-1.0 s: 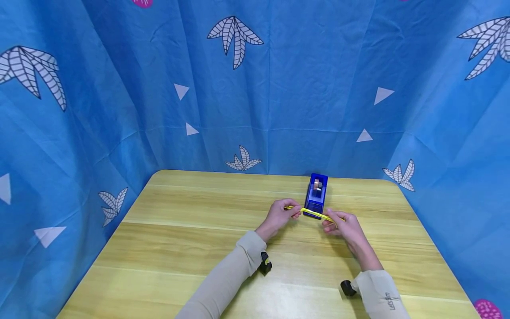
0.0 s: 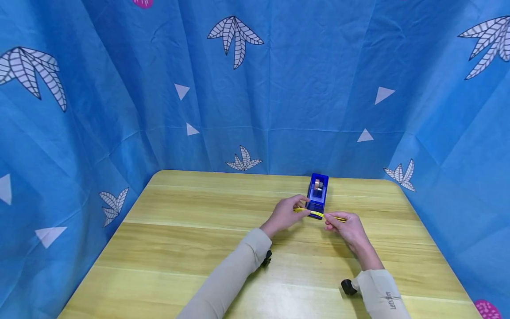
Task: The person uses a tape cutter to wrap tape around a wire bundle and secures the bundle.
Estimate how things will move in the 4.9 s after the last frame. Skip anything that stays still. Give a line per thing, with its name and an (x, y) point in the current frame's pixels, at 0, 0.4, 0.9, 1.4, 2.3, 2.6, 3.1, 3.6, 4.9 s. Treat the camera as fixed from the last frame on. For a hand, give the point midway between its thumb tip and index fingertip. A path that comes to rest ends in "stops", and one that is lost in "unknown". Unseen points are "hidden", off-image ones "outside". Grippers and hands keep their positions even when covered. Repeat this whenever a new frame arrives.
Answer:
right hand: (325, 215) (326, 215) (324, 217) (323, 217) (313, 207) stops

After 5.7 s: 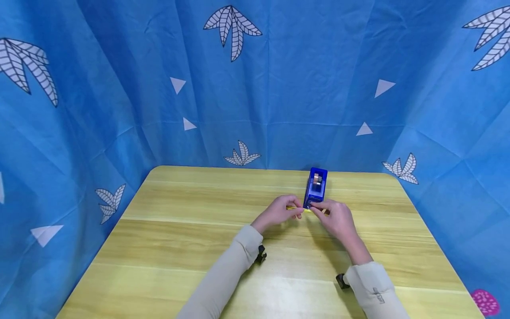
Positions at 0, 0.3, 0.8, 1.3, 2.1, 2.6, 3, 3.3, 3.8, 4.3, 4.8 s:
right hand: (312, 205) (308, 206) (307, 208) (307, 210) stops

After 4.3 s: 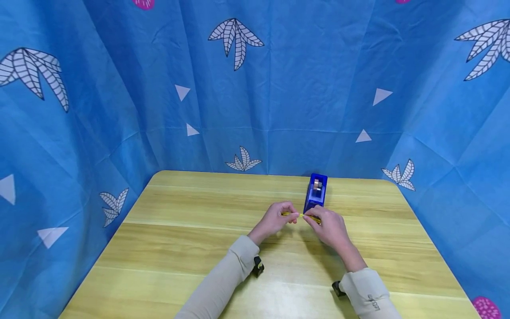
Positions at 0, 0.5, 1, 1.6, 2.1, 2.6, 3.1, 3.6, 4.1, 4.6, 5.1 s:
yellow wire bundle: (301, 215) (301, 215) (301, 216) (301, 215) (300, 215) (300, 216) (300, 217) (300, 216) (298, 216) (294, 213) (289, 213)
left hand: (299, 215) (299, 215) (299, 215) (299, 215) (298, 215) (296, 215) (292, 214) (289, 213) (287, 214) (278, 213) (273, 212)

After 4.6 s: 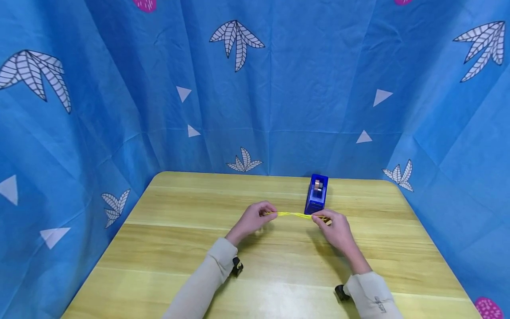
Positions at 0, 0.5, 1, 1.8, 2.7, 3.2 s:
yellow wire bundle: (295, 214) (289, 213) (286, 217) (284, 220) stops
left hand: (279, 214) (274, 212) (271, 214) (269, 218) (268, 219) (257, 212)
right hand: (313, 216) (307, 215) (302, 217) (301, 222) (302, 225) (307, 224)

